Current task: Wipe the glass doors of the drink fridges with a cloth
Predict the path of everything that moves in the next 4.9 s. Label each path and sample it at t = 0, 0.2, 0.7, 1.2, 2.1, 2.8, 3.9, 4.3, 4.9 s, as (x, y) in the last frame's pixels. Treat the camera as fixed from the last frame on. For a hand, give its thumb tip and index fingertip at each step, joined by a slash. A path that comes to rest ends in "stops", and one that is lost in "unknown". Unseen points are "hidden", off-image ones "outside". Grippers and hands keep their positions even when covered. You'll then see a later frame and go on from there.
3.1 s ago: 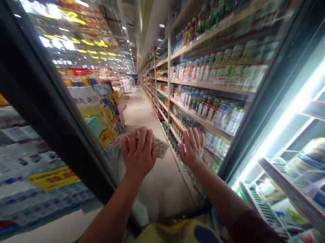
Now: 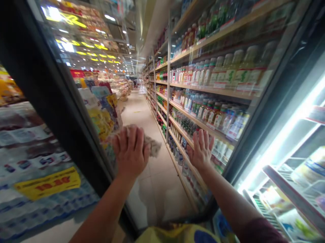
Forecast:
floral beige cloth: (134, 140) (153, 141) (158, 140) (175, 141) (207, 144) (227, 137) (164, 160) (174, 141) (169, 145)
left hand: (148, 145)/(142, 130) (166, 147)/(163, 131) (172, 146)/(168, 130) (185, 172)/(180, 139) (151, 155)/(147, 145) (151, 156)/(148, 146) (152, 161)/(146, 147) (150, 157)/(146, 144) (136, 137)/(126, 121)

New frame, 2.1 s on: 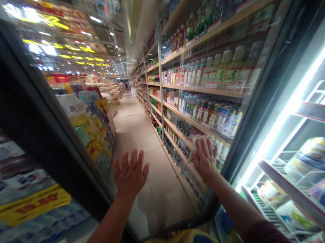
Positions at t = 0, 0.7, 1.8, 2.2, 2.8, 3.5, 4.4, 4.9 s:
floral beige cloth: (205, 145) (223, 136) (162, 165) (171, 145) (166, 150) (183, 127) (220, 130) (234, 118)
left hand: (147, 162)/(142, 152) (148, 163)/(143, 153) (148, 168)/(142, 155) (146, 165)/(141, 152) (130, 145)/(117, 129) stops
right hand: (193, 154)/(196, 141) (215, 143)/(226, 131) (158, 175)/(154, 163) (164, 158)/(163, 143) (159, 162)/(158, 148) (172, 141)/(175, 124) (206, 139)/(218, 125) (224, 125)/(238, 112)

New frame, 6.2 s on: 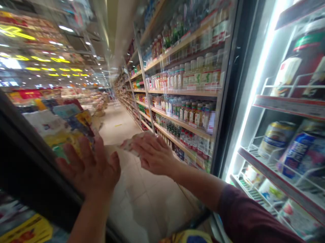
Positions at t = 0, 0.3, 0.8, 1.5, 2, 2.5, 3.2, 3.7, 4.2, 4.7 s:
floral beige cloth: (137, 144) (167, 143) (184, 141) (204, 92) (161, 101) (109, 108) (123, 134) (166, 122) (202, 116) (213, 101)
right hand: (144, 156)/(134, 144) (162, 154)/(160, 139) (177, 150)/(182, 135) (196, 103)/(205, 85) (153, 121)/(154, 98) (112, 135)/(97, 113) (131, 149)/(116, 135) (164, 136)/(158, 121) (193, 128)/(198, 112) (205, 108)/(214, 94)

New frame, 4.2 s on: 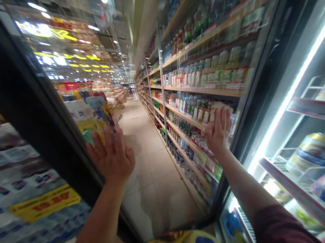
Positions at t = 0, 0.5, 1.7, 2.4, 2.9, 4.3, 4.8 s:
floral beige cloth: (219, 116) (235, 101) (153, 161) (219, 121) (227, 97) (138, 149) (122, 128)
right hand: (208, 128)/(216, 111) (225, 108)/(237, 93) (154, 171)/(143, 161) (208, 131)/(218, 116) (217, 106)/(228, 87) (166, 138)/(173, 118) (171, 138)/(179, 121)

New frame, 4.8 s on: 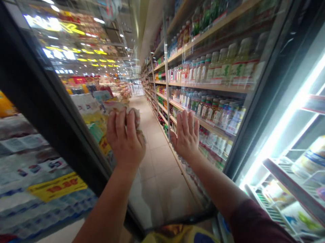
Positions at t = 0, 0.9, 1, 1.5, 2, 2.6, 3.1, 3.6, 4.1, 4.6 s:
floral beige cloth: (123, 119) (109, 111) (98, 104) (102, 96) (106, 87) (118, 126) (133, 128) (155, 124) (144, 124) (152, 139)
left hand: (138, 132)/(132, 112) (138, 126)/(127, 105) (129, 117)/(108, 96) unknown
right hand: (171, 132)/(180, 116) (177, 132)/(182, 115) (180, 131)/(187, 114) stops

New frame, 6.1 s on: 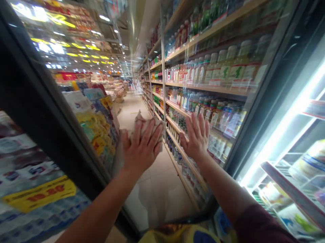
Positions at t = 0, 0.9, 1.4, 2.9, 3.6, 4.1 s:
floral beige cloth: (148, 130) (128, 105) (146, 109) (186, 107) (185, 99) (182, 113)
black-framed glass fridge door: (157, 109) (157, 109) (157, 109) (158, 112) (146, 105) (145, 108)
left hand: (158, 140)/(159, 124) (150, 122)/(141, 98) (164, 127)/(155, 101) (158, 119)/(152, 97) stops
right hand: (181, 134)/(189, 118) (182, 134)/(188, 118) (185, 137)/(192, 122) (178, 123)/(177, 106) (175, 111)/(177, 91) (174, 121)/(174, 103)

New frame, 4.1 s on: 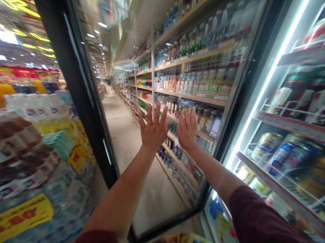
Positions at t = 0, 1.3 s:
floral beige cloth: (187, 118) (194, 108)
right hand: (180, 124)/(181, 111) (188, 117)/(187, 105)

